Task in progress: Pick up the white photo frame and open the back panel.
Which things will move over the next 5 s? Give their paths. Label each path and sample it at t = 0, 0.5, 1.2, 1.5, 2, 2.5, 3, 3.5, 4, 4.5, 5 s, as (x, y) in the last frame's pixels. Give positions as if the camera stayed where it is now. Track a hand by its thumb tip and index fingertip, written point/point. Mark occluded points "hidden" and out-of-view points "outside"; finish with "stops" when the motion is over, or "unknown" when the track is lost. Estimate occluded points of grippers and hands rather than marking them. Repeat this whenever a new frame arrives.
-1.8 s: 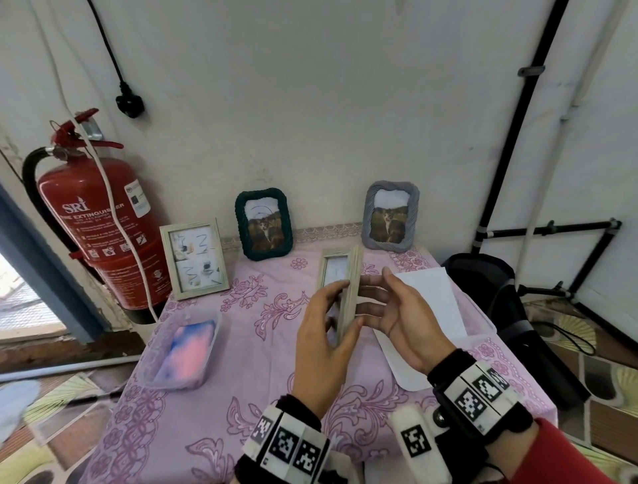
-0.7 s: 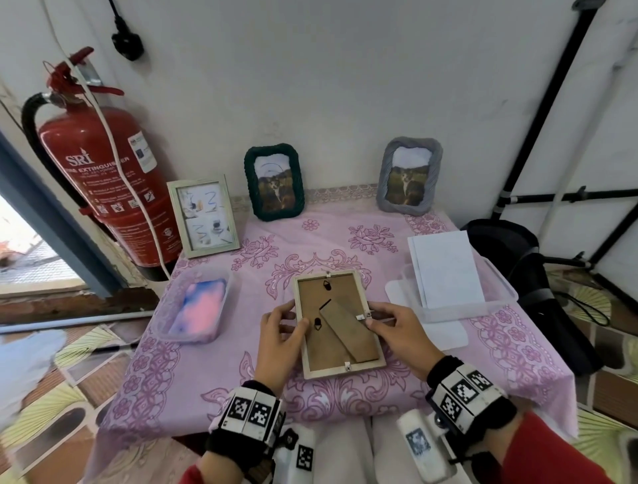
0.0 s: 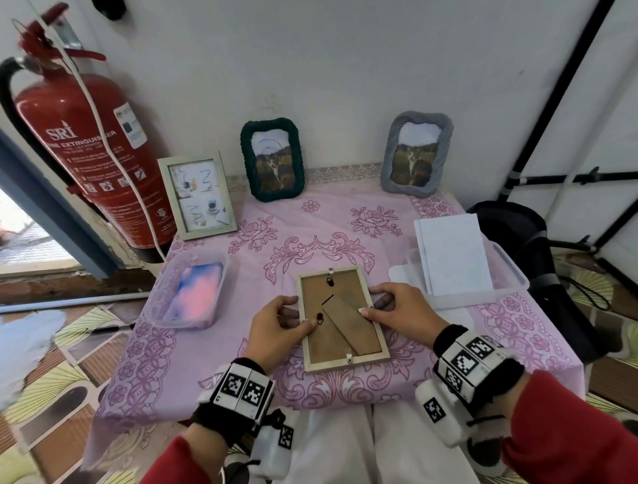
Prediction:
left hand: (315, 321)/(299, 299) (309, 310)/(299, 300) (303, 310)/(299, 300) (303, 310)/(299, 301) (304, 310)/(298, 300) (290, 304)/(295, 298) (337, 377)/(351, 342) (337, 372)/(344, 345) (335, 373)/(335, 355) (334, 373)/(328, 363) (332, 373)/(328, 365)
right hand: (361, 311)/(365, 288) (358, 304)/(369, 277) (363, 295)/(367, 289) (364, 294)/(367, 291) (366, 294)/(369, 293) (383, 286)/(368, 278) (339, 271)/(335, 258) (323, 277)/(335, 265) (335, 275)/(334, 266) (342, 273)/(335, 266) (343, 271)/(335, 268)

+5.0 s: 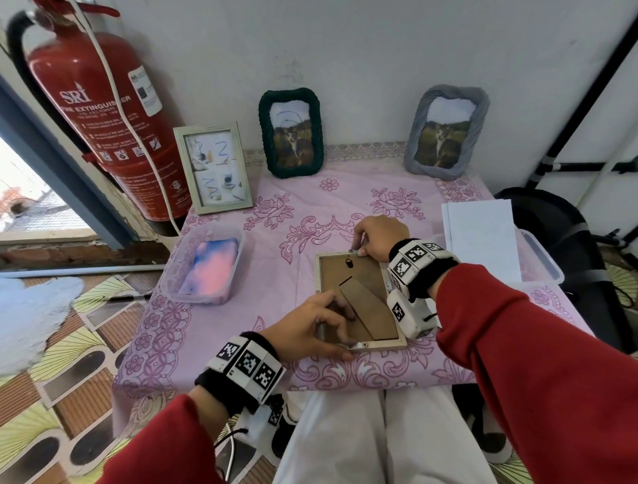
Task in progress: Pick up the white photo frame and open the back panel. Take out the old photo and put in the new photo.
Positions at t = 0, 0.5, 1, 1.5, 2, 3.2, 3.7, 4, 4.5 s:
brown back panel with stand: (359, 301) (359, 302) (359, 302) (357, 303) (354, 302) (300, 286) (269, 304) stops
left hand: (348, 357)/(344, 349) (351, 356)/(345, 347) (354, 342)/(354, 333) (323, 306)/(321, 284) (334, 305)/(318, 277) (273, 291)/(270, 269) (239, 309)/(239, 290) (241, 311)/(235, 294) (292, 317)/(281, 289)
right hand: (361, 254)/(354, 250) (364, 254)/(355, 251) (364, 264)/(355, 252) (355, 306)/(364, 282) (351, 310)/(363, 283) (386, 299)/(386, 279) stops

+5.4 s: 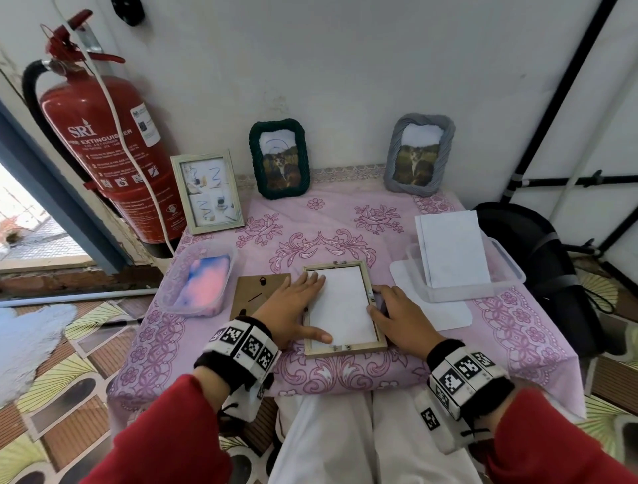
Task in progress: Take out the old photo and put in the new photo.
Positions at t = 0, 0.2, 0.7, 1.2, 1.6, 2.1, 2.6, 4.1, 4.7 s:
old photo with white back: (343, 306) (343, 306) (344, 306) (342, 304) (343, 301) (343, 299) (337, 291) (429, 295) (430, 300)
left hand: (332, 337)/(321, 273) (333, 342)/(321, 269) (338, 343)/(327, 270) (335, 339)/(331, 281) (334, 329)/(329, 272) (326, 289)/(313, 262) (319, 279)/(309, 264) (407, 284)/(396, 282) (402, 297)/(396, 279)
right hand: (368, 304)/(368, 287) (369, 304)/(368, 287) (369, 304)/(369, 288) (369, 303)/(368, 288) (371, 302)/(368, 287) (370, 302)/(370, 286) (379, 309)/(373, 280) (486, 292)/(477, 292) (485, 296)/(473, 295)

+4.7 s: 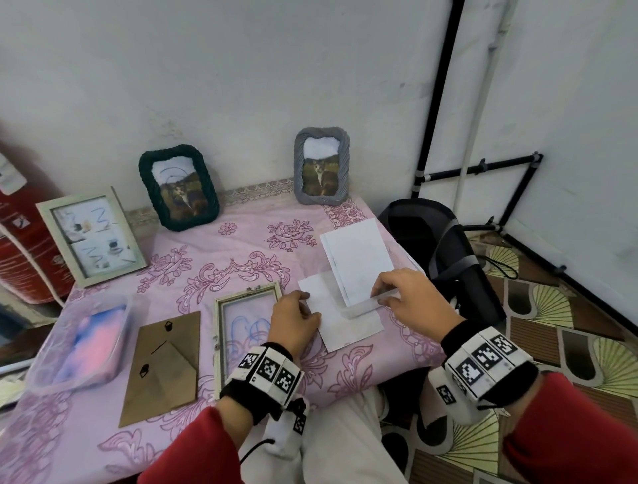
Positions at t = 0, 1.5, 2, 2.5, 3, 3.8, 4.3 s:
old photo with white back: (339, 311) (322, 316) stops
new photo with white back: (359, 261) (359, 264) (325, 230) (254, 261) (242, 311) (248, 331) (252, 334)
left hand: (314, 313)/(309, 295) (336, 266)/(336, 263) (309, 248)/(309, 243) (239, 279)/(238, 274) (226, 325)/(204, 275) (237, 349)/(214, 283) (239, 353)/(214, 291)
right hand: (385, 299)/(374, 300) (378, 253)/(386, 246) (360, 224)/(356, 221) (294, 272)/(285, 253) (267, 321)/(266, 243) (274, 335)/(262, 275) (273, 336)/(265, 278)

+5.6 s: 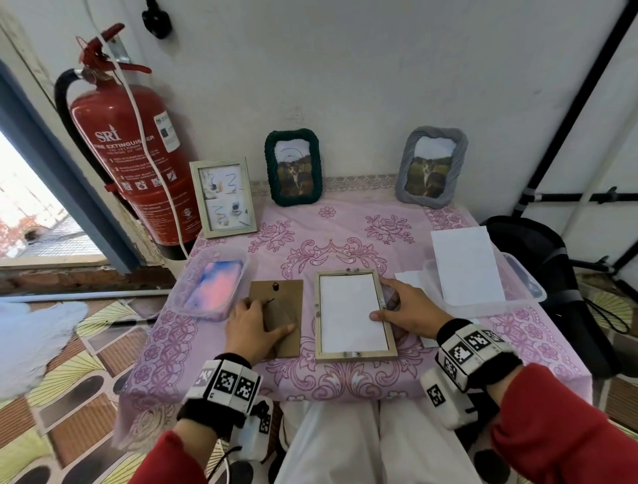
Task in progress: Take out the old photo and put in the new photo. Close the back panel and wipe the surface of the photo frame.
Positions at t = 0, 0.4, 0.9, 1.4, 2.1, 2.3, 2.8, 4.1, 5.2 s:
white photo frame: (354, 314) (354, 315) (356, 316) (358, 315) (361, 314) (361, 312) (363, 307) (359, 301) (356, 302)
brown back panel with stand: (273, 318) (278, 319) (277, 320) (287, 314) (316, 296) (330, 309) (346, 312) (354, 314) (353, 314)
new photo with white back: (353, 313) (354, 314) (354, 314) (354, 314) (371, 309) (371, 309) (371, 309) hidden hidden
left hand: (292, 323)/(264, 297) (297, 326)/(265, 294) (287, 318)/(255, 283) (287, 302)/(266, 275) (304, 290)/(283, 261) (317, 303)/(297, 276) (330, 306)/(310, 285) (316, 299)/(315, 295) (325, 299)/(314, 292)
right hand: (370, 314)/(372, 274) (370, 314)/(372, 274) (370, 313)/(372, 274) (370, 312)/(372, 274) (373, 305)/(371, 272) (376, 305)/(374, 271) (377, 304)/(376, 271) (383, 294)/(378, 283) (382, 294)/(376, 284)

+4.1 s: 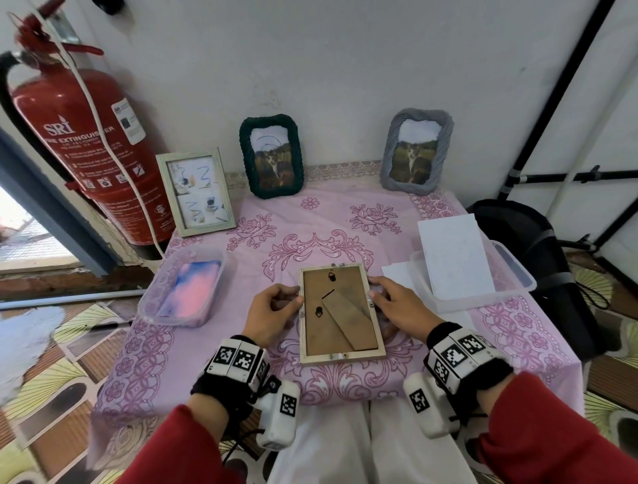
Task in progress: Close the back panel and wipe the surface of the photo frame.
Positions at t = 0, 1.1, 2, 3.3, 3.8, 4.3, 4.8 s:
left hand: (300, 298)/(299, 293) (310, 298)/(298, 291) (303, 296)/(298, 293) (313, 321)/(309, 307) (307, 316)/(309, 307) stops
right hand: (370, 290)/(364, 277) (368, 290)/(363, 279) (367, 288)/(366, 280) (366, 304)/(365, 288) (364, 309)/(358, 293) (374, 306)/(358, 297) (374, 306)/(355, 297)

